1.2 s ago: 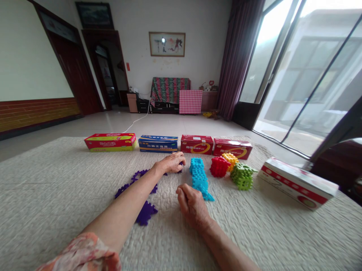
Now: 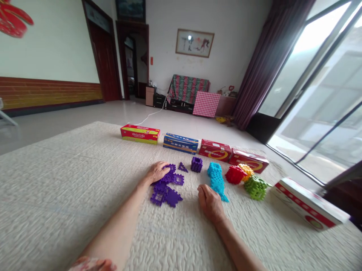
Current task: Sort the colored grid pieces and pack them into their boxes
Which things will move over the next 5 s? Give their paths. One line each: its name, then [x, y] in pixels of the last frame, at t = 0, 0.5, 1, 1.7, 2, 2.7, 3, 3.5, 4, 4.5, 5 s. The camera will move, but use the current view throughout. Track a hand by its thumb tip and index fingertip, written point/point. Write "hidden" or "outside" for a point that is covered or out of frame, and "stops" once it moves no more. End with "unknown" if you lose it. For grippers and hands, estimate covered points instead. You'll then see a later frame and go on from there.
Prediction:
purple square piece with round hole: hidden hidden hidden [178, 175] [177, 175] [189, 176] [193, 168] stops
left hand: [169, 168]/[171, 165] [173, 170]/[176, 168] [174, 169]/[177, 168] [170, 158]/[172, 159] [170, 158]/[172, 159] [170, 158]/[172, 159] [170, 158]/[173, 159] [170, 159]/[173, 159] [184, 172]/[188, 170] [178, 165]/[179, 170] [175, 165]/[176, 167]
right hand: [200, 189]/[198, 193] [197, 190]/[193, 186] [185, 181]/[182, 178] [184, 181]/[181, 174] [179, 180]/[175, 176] [192, 173]/[187, 170] [198, 168]/[195, 164] [200, 167]/[197, 163] [199, 168]/[194, 166] [188, 175]/[182, 172] [189, 195]/[189, 184]

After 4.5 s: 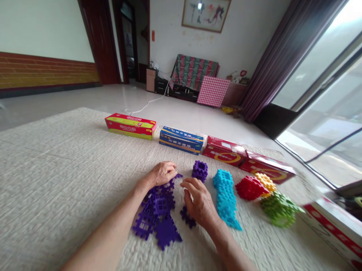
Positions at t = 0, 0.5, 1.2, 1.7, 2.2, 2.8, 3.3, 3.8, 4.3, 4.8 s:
purple square window piece: [187, 216] [190, 214] [193, 191] [197, 180] [196, 180] [198, 180] [198, 180] hidden hidden hidden
purple square window piece: [161, 205] [161, 205] [161, 205] [161, 205] [161, 205] [155, 204] [186, 188] [189, 191] [196, 183] [197, 183]
left hand: [176, 172]/[176, 178] [171, 171]/[173, 173] [172, 170]/[173, 173] [171, 170]/[173, 173] [170, 168]/[173, 169] [169, 164]/[172, 164] stops
right hand: [188, 191]/[179, 186] [187, 220]/[188, 203] [198, 192]/[193, 187] [200, 184]/[196, 180] [197, 182]/[193, 177] [162, 213]/[158, 205] [191, 189]/[188, 179] [195, 190]/[193, 187] [203, 185]/[200, 185] [205, 182]/[202, 177]

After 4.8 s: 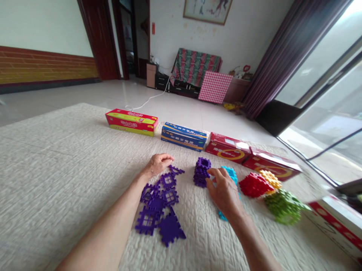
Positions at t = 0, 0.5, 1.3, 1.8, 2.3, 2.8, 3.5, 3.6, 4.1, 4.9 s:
purple square window piece: [170, 196] [170, 196] [178, 200] [178, 201] [182, 202] [181, 200] [201, 183] stops
purple square window piece: [168, 181] [168, 181] [168, 181] [168, 181] [168, 181] [168, 181] [168, 181] [168, 181] [168, 181] [174, 193]
purple triangle piece: [176, 171] [176, 171] [176, 171] [176, 171] [176, 171] [176, 171] [176, 171] [176, 171] [176, 171] [179, 179]
right hand: [209, 178]/[206, 173] [179, 205]/[171, 195] [193, 206]/[185, 206] [187, 210]/[181, 200] [185, 216]/[187, 202] [189, 208]/[183, 206] [208, 180]/[201, 180] [207, 181]/[200, 180] [192, 187]/[182, 182] [183, 203]/[175, 198]

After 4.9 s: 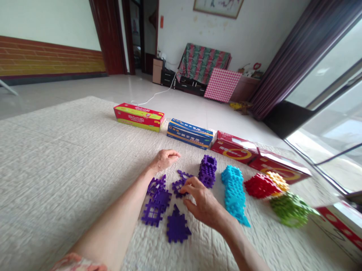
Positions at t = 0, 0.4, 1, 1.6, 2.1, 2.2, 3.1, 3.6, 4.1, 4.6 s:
purple square window piece: [180, 188] [178, 188] [182, 190] [199, 179] [205, 180] stops
left hand: [178, 157]/[180, 158] [183, 174]/[187, 167] [176, 165]/[181, 163] stops
right hand: [188, 199]/[180, 194] [185, 196]/[177, 192] [189, 197]/[183, 197] [205, 178]/[200, 179] [212, 178]/[208, 181] [215, 177]/[210, 176] [222, 181]/[216, 177] [218, 176]/[211, 173] [214, 176]/[211, 176] [187, 212]/[182, 202]

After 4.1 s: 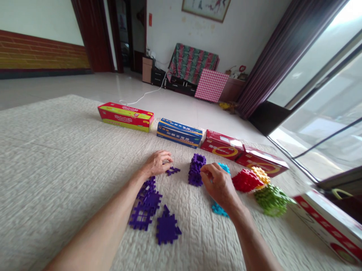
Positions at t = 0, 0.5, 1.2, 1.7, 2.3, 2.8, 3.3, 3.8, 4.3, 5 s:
purple solid square piece: [167, 228] [167, 228] [176, 208] [175, 213] [195, 182] stops
purple square window piece: [141, 218] [141, 218] [141, 218] [141, 218] [141, 218] [141, 218] [141, 218] [141, 218] [154, 215] [155, 231]
purple solid square piece: [152, 200] [152, 200] [152, 200] [152, 200] [152, 200] [152, 200] [152, 200] [152, 200] [163, 199] hidden
small purple lattice piece: [148, 187] [148, 187] [148, 187] [148, 187] [148, 187] [148, 187] [148, 187] [150, 186] [165, 179] [165, 179]
left hand: [170, 164]/[172, 164] [168, 164]/[172, 163] [169, 163]/[172, 163] [169, 163]/[172, 164] [169, 163]/[172, 163] [169, 163]/[172, 163] [166, 160]/[171, 158] [153, 167]/[157, 161] [165, 164]/[167, 159] [157, 162]/[163, 157]
right hand: [203, 173]/[200, 174] [176, 212]/[172, 202] [182, 218]/[177, 213] [184, 212]/[177, 204] [203, 182]/[199, 176] [203, 181]/[201, 173] [182, 198]/[175, 193] [182, 197]/[177, 194] [185, 196]/[180, 193] [160, 232]/[156, 216]

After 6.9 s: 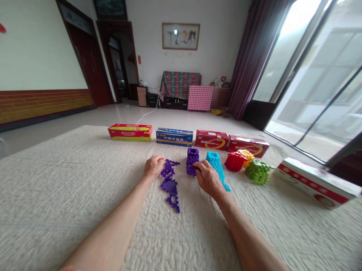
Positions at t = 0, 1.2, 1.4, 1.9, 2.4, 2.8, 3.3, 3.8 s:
purple solid square piece: [169, 185] [169, 186] [169, 186] [173, 177] [190, 168] [190, 171] [190, 171] [188, 167]
right hand: [198, 170]/[192, 166] [169, 193]/[170, 183] [169, 193]/[170, 185] [175, 181]/[174, 185] [196, 168]/[191, 162] [197, 174]/[192, 167] [196, 173]/[192, 165] [187, 178]/[182, 173]

